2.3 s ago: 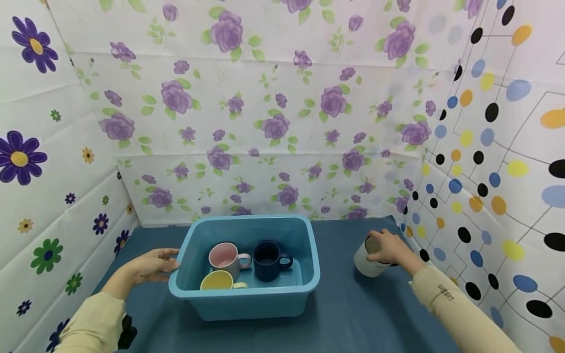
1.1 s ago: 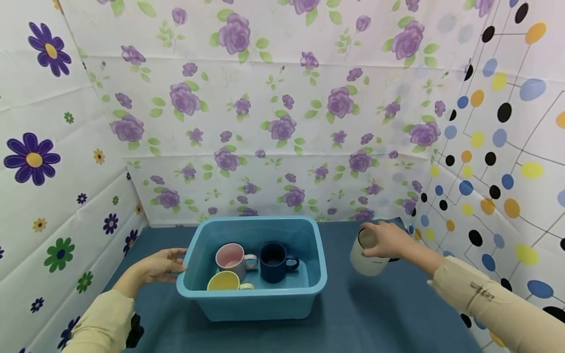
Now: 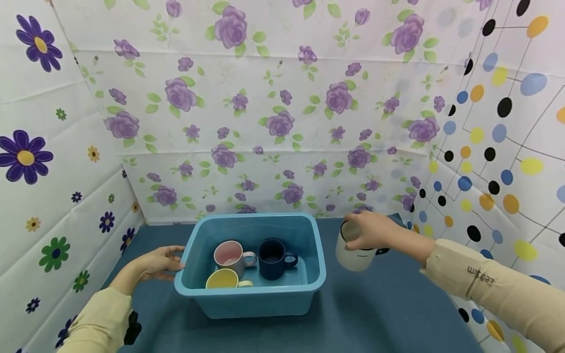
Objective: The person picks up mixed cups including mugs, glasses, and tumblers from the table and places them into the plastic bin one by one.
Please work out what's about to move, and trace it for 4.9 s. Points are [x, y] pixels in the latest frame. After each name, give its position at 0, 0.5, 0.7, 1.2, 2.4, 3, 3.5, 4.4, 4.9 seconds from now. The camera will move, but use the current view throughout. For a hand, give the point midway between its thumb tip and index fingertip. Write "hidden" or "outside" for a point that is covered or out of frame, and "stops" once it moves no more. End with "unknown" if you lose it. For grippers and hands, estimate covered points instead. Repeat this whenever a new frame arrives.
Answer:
white mug with black handle: [355, 247] [344, 242] [340, 241] [328, 243] [288, 258] [277, 263] [273, 265] [272, 269] [269, 272]
right hand: [338, 232] [328, 226] [323, 225] [309, 228] [269, 243] [258, 250] [254, 251] [252, 255] [249, 261]

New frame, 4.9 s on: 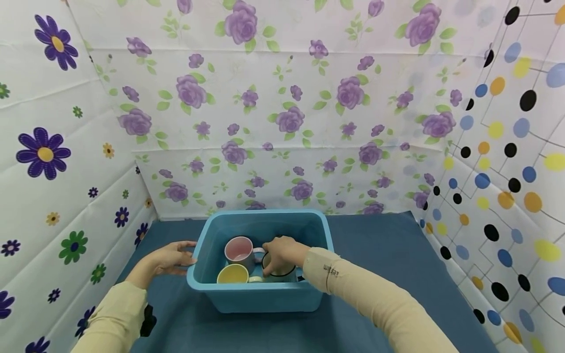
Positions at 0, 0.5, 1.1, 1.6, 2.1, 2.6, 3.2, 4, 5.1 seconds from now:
right hand: [259, 258] [262, 262] [265, 267] [270, 274] [272, 274] [273, 263] [281, 259] [298, 259] [363, 233]

